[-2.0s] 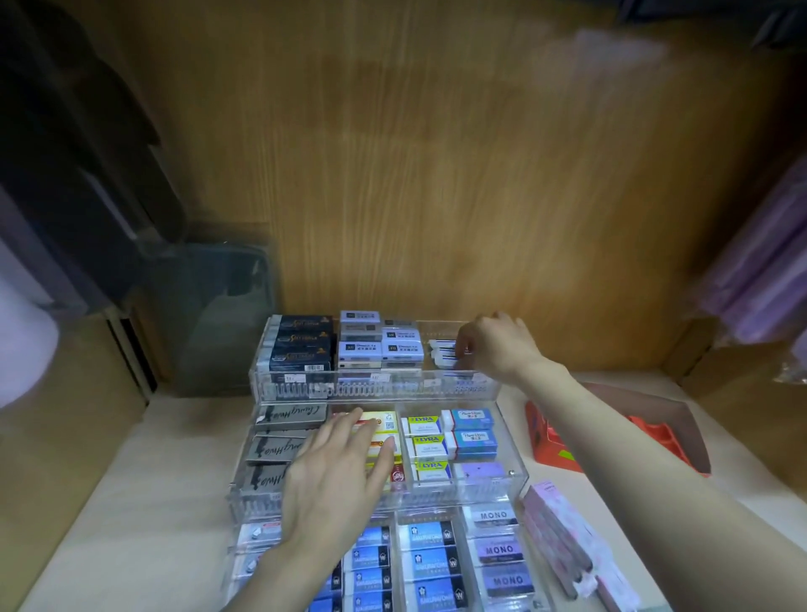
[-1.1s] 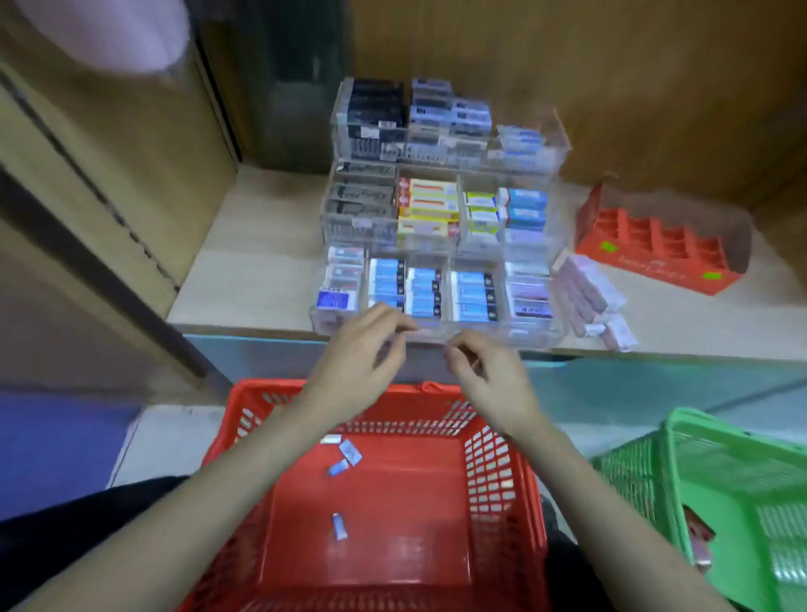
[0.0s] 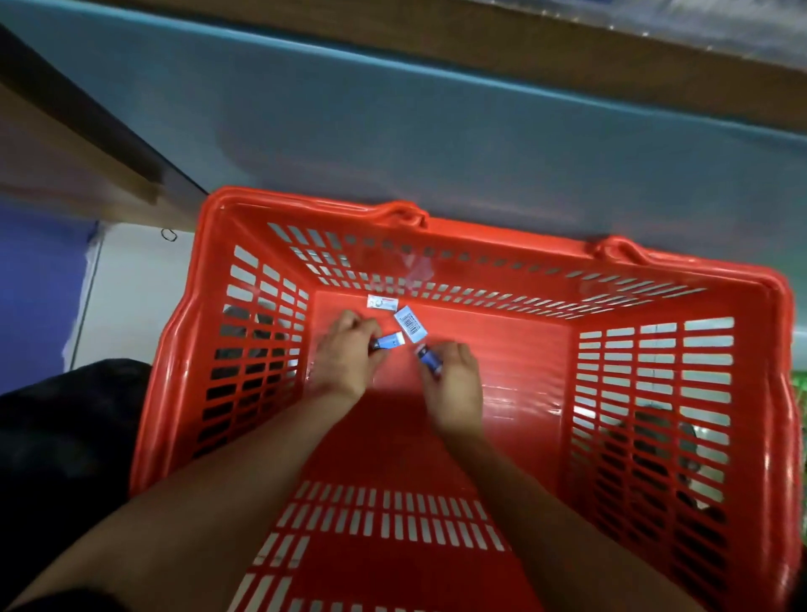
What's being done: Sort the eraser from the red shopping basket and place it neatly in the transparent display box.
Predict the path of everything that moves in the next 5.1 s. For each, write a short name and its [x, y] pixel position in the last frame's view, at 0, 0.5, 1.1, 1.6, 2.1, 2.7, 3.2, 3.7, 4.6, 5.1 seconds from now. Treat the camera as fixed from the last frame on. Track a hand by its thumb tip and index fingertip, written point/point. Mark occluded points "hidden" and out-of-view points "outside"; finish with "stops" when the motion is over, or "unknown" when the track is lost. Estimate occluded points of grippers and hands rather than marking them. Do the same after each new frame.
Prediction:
blue eraser with black end: [430, 360] [414, 320] [438, 353] [538, 367] hidden hidden hidden hidden hidden outside
small blue eraser with black end: [388, 341] [383, 303] [393, 340] [469, 373] hidden hidden hidden hidden hidden hidden
left hand: [387, 349]/[379, 335] [377, 315]/[371, 294] [394, 346]/[387, 336] [458, 364]/[454, 359] unknown
right hand: [426, 361]/[431, 355] [417, 326]/[421, 313] [439, 360]/[438, 338] [521, 379]/[519, 335] unknown

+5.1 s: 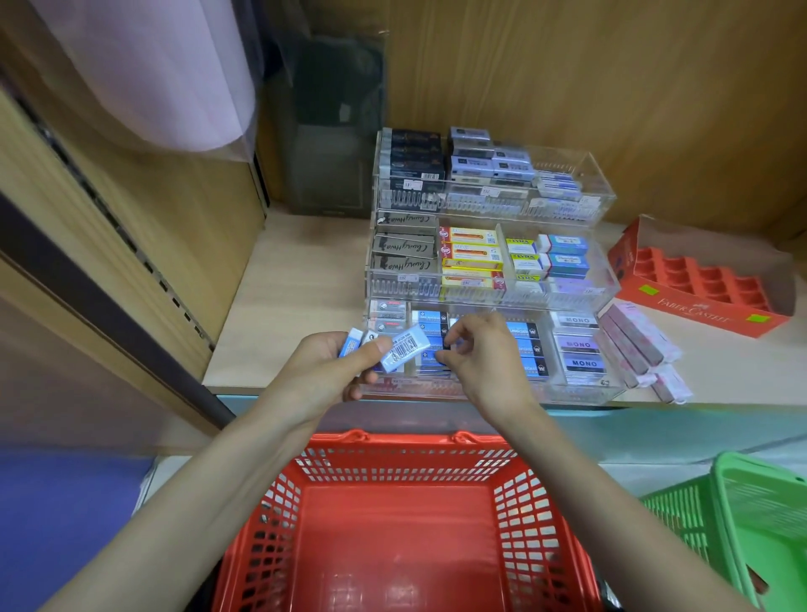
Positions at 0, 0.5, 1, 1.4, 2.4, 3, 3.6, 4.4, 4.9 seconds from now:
small blue eraser with black end: [351, 343] [397, 344] [435, 328] [438, 255] [429, 217] [442, 285] [347, 300] [378, 331] [471, 346]
pale blue eraser with barcode: [405, 348] [455, 347] [482, 337] [484, 274] [470, 133] stops
small white eraser: [371, 338] [414, 338] [453, 322] [456, 250] [447, 214] [494, 278] [442, 316] [387, 307] [387, 307]
left hand: [387, 338]/[392, 353] [431, 332]/[443, 354] [473, 330]/[476, 332] [472, 254]/[475, 264] [453, 227]/[450, 214] [470, 290]/[474, 281] [362, 305]/[360, 299] [380, 348]/[379, 324] [421, 379]/[420, 347]
right hand: [438, 352]/[445, 347] [467, 349]/[473, 328] [505, 362]/[523, 325] [502, 278]/[503, 256] [479, 202]/[471, 187] [498, 294]/[510, 265] [440, 328]/[454, 319] [407, 331]/[389, 313] [476, 355]/[474, 344]

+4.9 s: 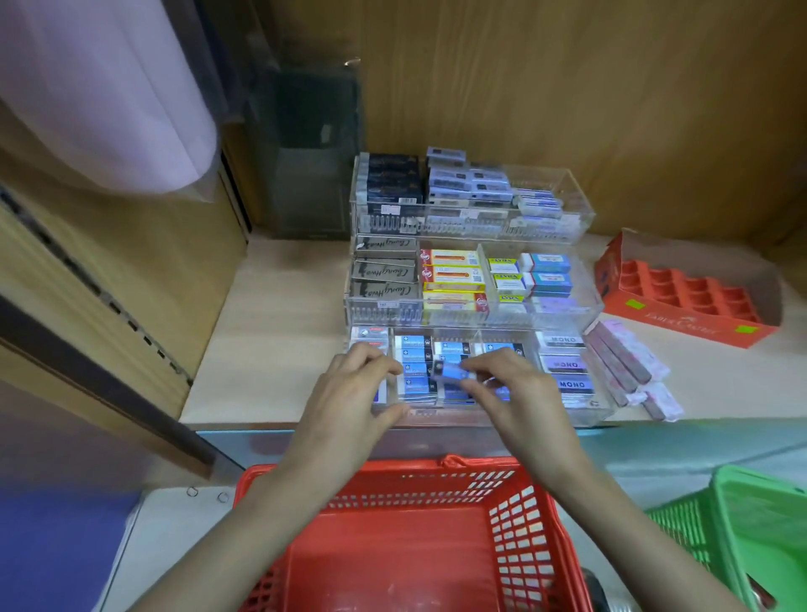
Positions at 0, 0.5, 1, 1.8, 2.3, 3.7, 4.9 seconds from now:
small blue eraser with black end: [454, 372] [447, 345] stops
bunch of long pink erasers: [627, 355] [627, 355] [627, 355] [667, 309] [589, 194] [594, 182] [629, 189]
small stack of long pink erasers: [662, 401] [662, 401] [662, 401] [662, 401] [662, 401] [659, 373] [709, 233]
left hand: [404, 408]/[403, 375] [426, 428]/[419, 410] [461, 412]/[458, 398] [599, 312]/[594, 318] [577, 194]/[579, 206] [589, 176]/[572, 181] [643, 237]/[599, 170]
right hand: [460, 381]/[458, 370] [463, 357]/[460, 355] [589, 357]/[575, 343] [662, 335]/[672, 335] [580, 214]/[578, 202] [647, 373]/[647, 366] [672, 263]/[673, 245]

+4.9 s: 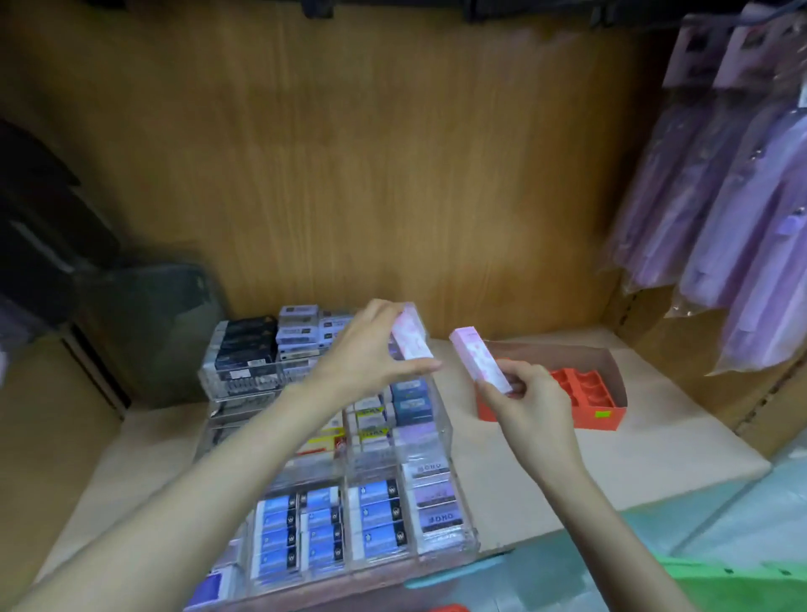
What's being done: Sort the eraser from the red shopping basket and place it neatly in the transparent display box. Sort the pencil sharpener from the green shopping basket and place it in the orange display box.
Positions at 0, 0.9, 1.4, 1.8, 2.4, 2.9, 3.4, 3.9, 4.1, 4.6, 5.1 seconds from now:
bunch of long pink erasers: [411, 334] [381, 315] [381, 315] [379, 318] [391, 323] stops
small stack of long pink erasers: [480, 361] [452, 339] [401, 307] [402, 312] [410, 323] stops
orange Faber-Castell display box: [561, 387] [561, 387] [561, 387] [561, 387] [547, 387] [547, 408] [539, 437] stops
green shopping basket: [731, 588] [731, 588] [731, 588] [731, 588] [731, 588] [731, 588] [731, 588] outside outside outside outside
left hand: [444, 367]/[410, 311] [378, 311]/[381, 307] [349, 324]/[349, 307] [350, 354]/[351, 328] [505, 422]/[510, 395] [511, 431]/[508, 432] [586, 541]/[584, 521] outside outside outside outside
right hand: [481, 381]/[479, 365] [450, 352]/[452, 339] [379, 330]/[396, 327] [375, 326]/[400, 313] [600, 426]/[588, 397] [617, 452]/[604, 441] [743, 596]/[724, 582] outside outside outside outside

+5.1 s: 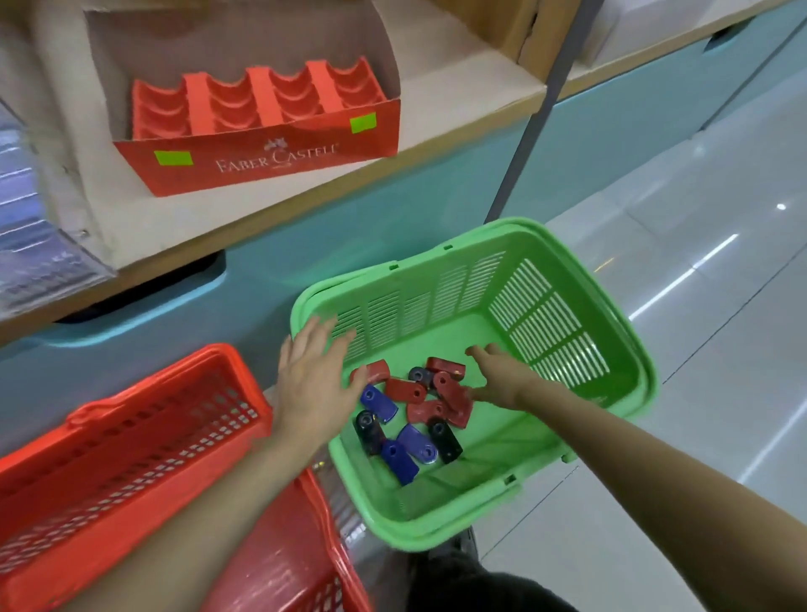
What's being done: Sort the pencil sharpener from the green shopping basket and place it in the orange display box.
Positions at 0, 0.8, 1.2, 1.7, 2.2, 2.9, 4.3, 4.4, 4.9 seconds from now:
red pencil sharpener: [405, 391] [405, 391] [422, 395] [439, 339] [357, 288] outside outside outside outside
red pencil sharpener: [449, 390] [449, 362] [459, 361] [475, 320] [461, 268] outside [129, 45] [121, 28] [121, 28]
red pencil sharpener: [445, 368] [442, 346] [450, 348] [462, 297] [413, 240] outside [36, 80] [20, 58] [121, 42]
left hand: [366, 365]/[349, 327] [411, 370]/[414, 345] [409, 400]/[416, 373] [453, 341]/[445, 331] [377, 272]/[371, 254] outside/[32, 159] outside outside outside
right hand: [463, 396]/[468, 350] [447, 382]/[453, 349] [460, 380]/[457, 349] [464, 335]/[467, 305] [448, 290]/[426, 254] unknown

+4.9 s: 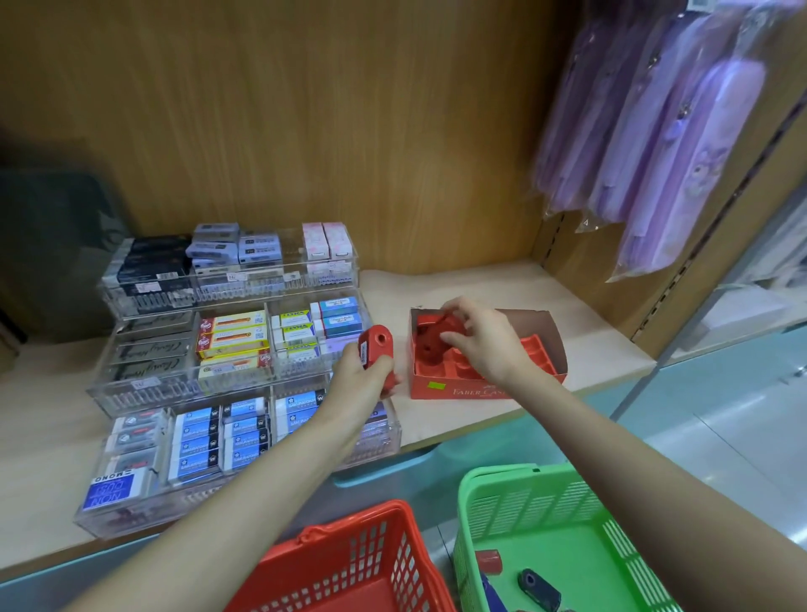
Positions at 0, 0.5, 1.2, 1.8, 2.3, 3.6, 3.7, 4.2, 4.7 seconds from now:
red pencil sharpener: [377, 352] [384, 356] [428, 358] [433, 355] [433, 355] [433, 355] [433, 355] [433, 355] hidden
red pencil sharpener: outside outside outside outside outside [534, 350] [507, 332] [465, 332] hidden
black pencil sharpener: [540, 589] [540, 589] [540, 589] [540, 589] [542, 587] [476, 438] [454, 414] [427, 369] [491, 315]
left hand: [387, 359]/[387, 350] [396, 352]/[386, 341] [428, 351]/[427, 330] [557, 556]/[559, 540] [538, 579]/[535, 552] [476, 464]/[462, 442] [456, 435]/[441, 415] [436, 384]/[414, 365] [485, 333]/[475, 310]
right hand: [442, 333]/[443, 312] [451, 345]/[438, 324] [571, 453]/[559, 432] [604, 568]/[594, 548] outside [523, 359]/[531, 347] [500, 335]/[512, 318] [473, 328]/[464, 311] [491, 305]/[497, 291]

